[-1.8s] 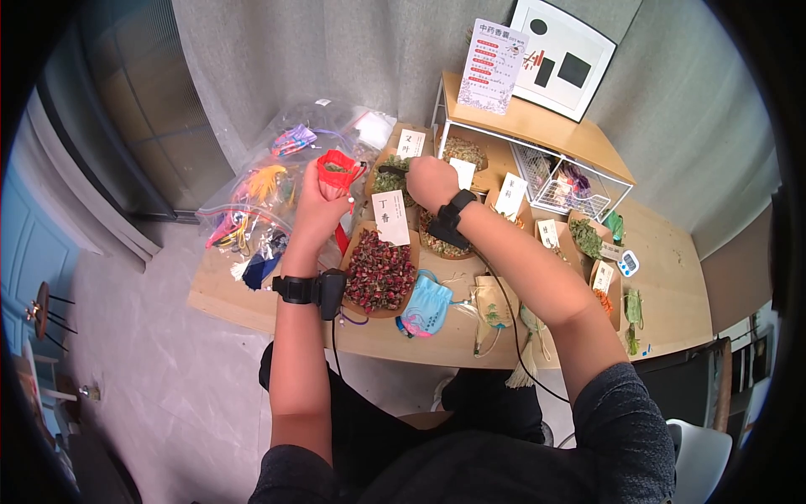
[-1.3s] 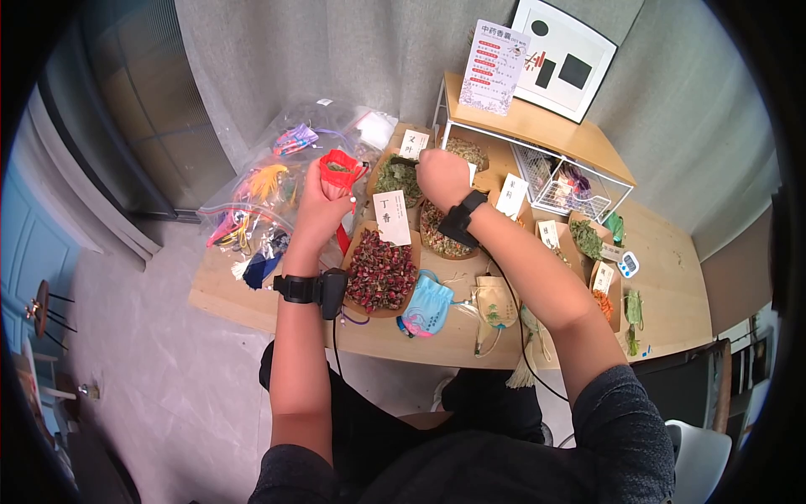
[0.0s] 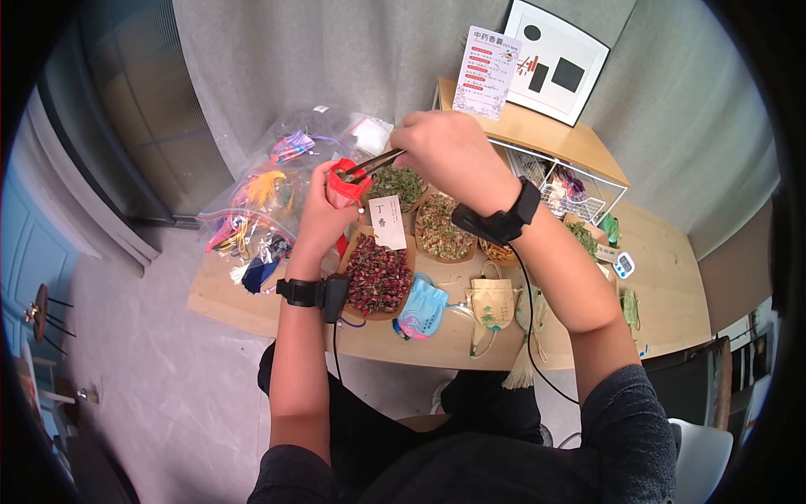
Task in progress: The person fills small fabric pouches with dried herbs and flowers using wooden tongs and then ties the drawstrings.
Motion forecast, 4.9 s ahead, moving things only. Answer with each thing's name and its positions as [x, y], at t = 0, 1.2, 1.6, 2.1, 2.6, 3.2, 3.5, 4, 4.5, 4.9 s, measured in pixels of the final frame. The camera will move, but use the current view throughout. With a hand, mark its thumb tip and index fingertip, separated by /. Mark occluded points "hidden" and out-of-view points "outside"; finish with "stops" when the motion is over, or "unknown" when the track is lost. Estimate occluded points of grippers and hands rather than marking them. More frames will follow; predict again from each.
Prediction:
red and pink drawstring pouch: [345, 185] [340, 187] [337, 187] [341, 189] [344, 187] [490, 289] [504, 305] [503, 308] [417, 294] [345, 145]
dark wooden tongs: [380, 161] [364, 169] [356, 174] [371, 163] [496, 175] [538, 297] [553, 299] [574, 293] [570, 284] [567, 282]
left hand: [355, 208]/[344, 162] [357, 209]/[346, 159] [355, 209]/[342, 158] [356, 207]/[345, 158] [380, 217]/[359, 153] [520, 312]/[503, 266] [507, 315]/[508, 291] [476, 327]/[467, 328] [433, 262]/[434, 282] [367, 90]/[359, 107]
right hand: [403, 162]/[410, 151] [395, 156]/[400, 155] [381, 168]/[390, 158] [399, 148]/[406, 146] [493, 212]/[505, 191] [521, 311]/[530, 296] [538, 308]/[541, 298] [567, 298]/[573, 293] [550, 291]/[545, 285] [548, 291]/[544, 286]

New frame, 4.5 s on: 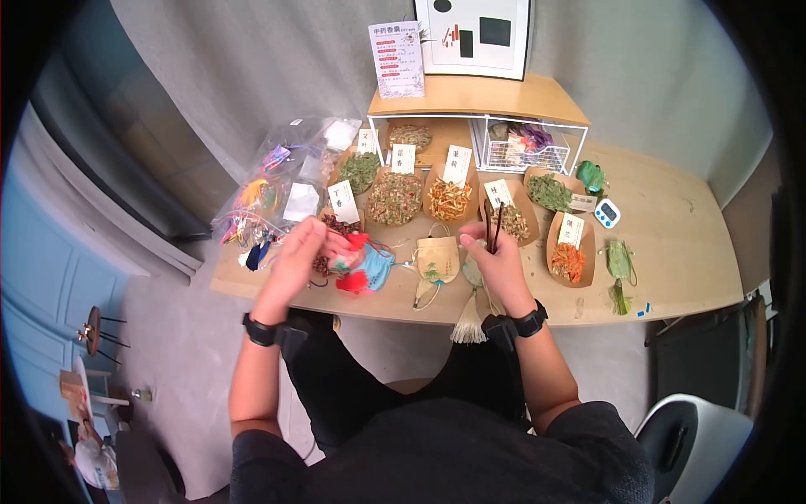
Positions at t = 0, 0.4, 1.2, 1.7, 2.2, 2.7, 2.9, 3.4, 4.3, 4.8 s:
red and pink drawstring pouch: [345, 252] [296, 152] [342, 148] [347, 138] [341, 142] stops
dark wooden tongs: [492, 231] [494, 230] [506, 237] [472, 238] [381, 232] [376, 219] [365, 218] [433, 236] [419, 255] [419, 255]
blue drawstring pouch: [374, 268] [374, 268] [374, 268] [374, 268] [374, 268] [376, 248] [371, 239] [374, 245] [394, 239] [403, 245]
left hand: [319, 221]/[330, 237] [289, 111]/[289, 124] [335, 129]/[326, 121] [346, 132]/[342, 128] [335, 249]/[329, 251] [380, 266]/[352, 224] [395, 251]/[368, 212] [394, 245]/[359, 223] [410, 249]/[386, 229] [411, 258]/[387, 231]
right hand: [461, 239]/[460, 234] [464, 239]/[462, 235] [475, 239]/[474, 234] [453, 245]/[453, 245] [383, 248]/[390, 246] [377, 241]/[388, 243] [363, 236]/[377, 236] [436, 248]/[440, 236] [364, 214]/[364, 202] [405, 217]/[399, 185]

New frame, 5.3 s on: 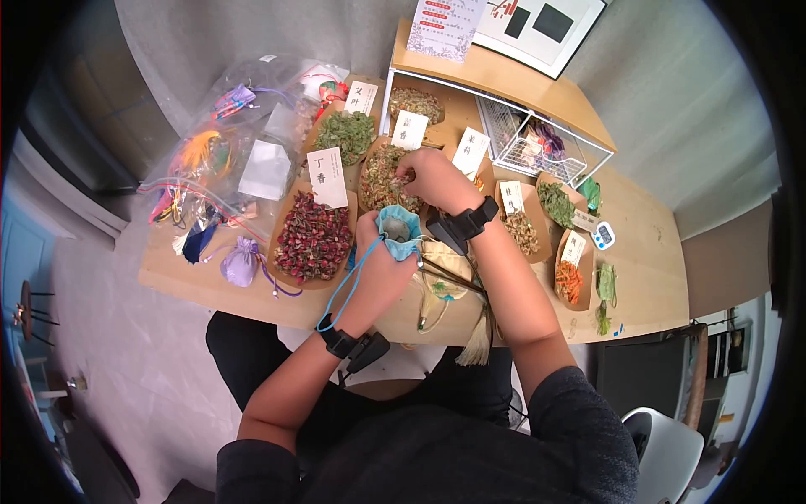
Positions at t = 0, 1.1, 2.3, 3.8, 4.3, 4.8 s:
left hand: [411, 250]/[383, 215] [410, 250]/[384, 213] [414, 245]/[388, 214] [417, 251]/[397, 221] stops
right hand: [408, 194]/[401, 172] [402, 182]/[398, 173] [400, 220]/[387, 211] [400, 186]/[395, 178] [406, 178]/[401, 171] [406, 225]/[397, 217]

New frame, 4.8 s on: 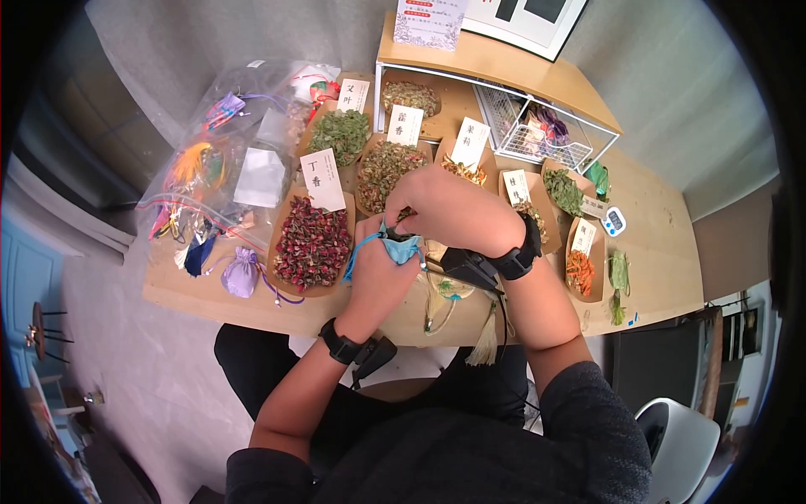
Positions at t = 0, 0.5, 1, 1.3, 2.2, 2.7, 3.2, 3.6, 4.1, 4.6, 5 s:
right hand: [403, 226]/[394, 218] [406, 225]/[407, 222] [404, 217]/[402, 216] [405, 217]/[406, 217] [416, 188]/[404, 176] [410, 190]/[410, 168] [402, 187]/[401, 177] [405, 176]/[403, 167] [410, 219]/[403, 209] [407, 221]/[400, 216] [410, 221]/[398, 219]

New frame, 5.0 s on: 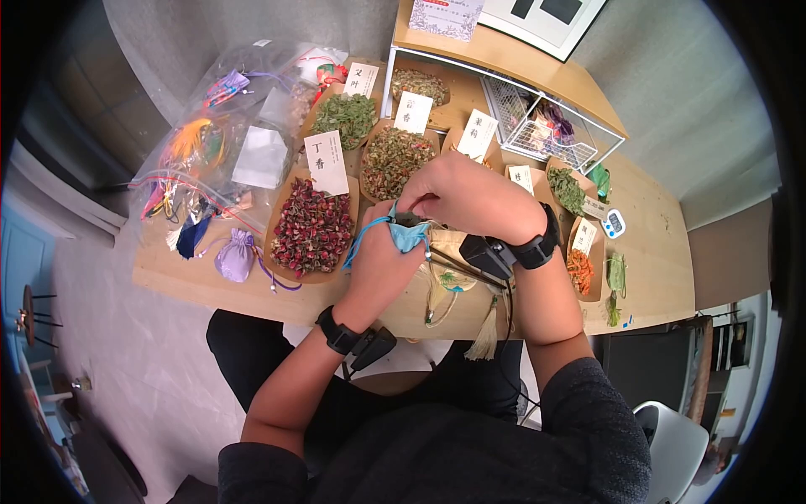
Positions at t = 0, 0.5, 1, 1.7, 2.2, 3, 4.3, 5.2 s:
blue drawstring pouch: [408, 232] [417, 227] [438, 255] [439, 257] [439, 256] [438, 254] [437, 251] [427, 236]
left hand: [421, 238]/[400, 209] [426, 244]/[408, 212] [451, 271]/[444, 228] [450, 270]/[447, 230] [449, 271]/[446, 230] [449, 271]/[444, 230] [446, 267]/[438, 228] [433, 251]/[423, 221]
right hand: [419, 208]/[407, 205] [413, 174]/[412, 149] [384, 187]/[382, 128] [385, 189]/[388, 145] [392, 181]/[387, 152] [388, 180]/[388, 157] [402, 182]/[394, 167] [405, 184]/[394, 164]

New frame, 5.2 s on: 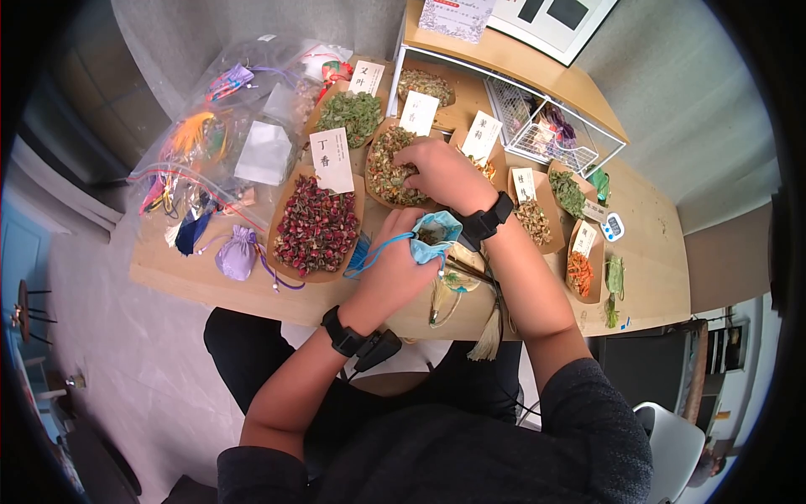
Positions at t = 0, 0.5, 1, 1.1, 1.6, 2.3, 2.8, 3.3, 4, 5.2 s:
blue drawstring pouch: [433, 236] [430, 234] [419, 226] [417, 225] [413, 236] [416, 224] [428, 237] [441, 247] [434, 238] [419, 227]
left hand: [440, 251]/[430, 221] [436, 248]/[424, 219] [433, 242]/[413, 217] [432, 241]/[411, 216] [430, 241]/[411, 212] [430, 239]/[409, 212] [439, 253]/[426, 214] [448, 266]/[440, 222] [442, 266]/[439, 224] [423, 247]/[410, 211]
right hand: [410, 183]/[400, 164] [412, 169]/[405, 161] [423, 170]/[417, 161] [422, 186]/[416, 175] [420, 223]/[409, 211] [419, 196]/[411, 183] [432, 196]/[420, 158] [422, 187]/[404, 162] [412, 187]/[404, 156] [413, 168]/[406, 158]

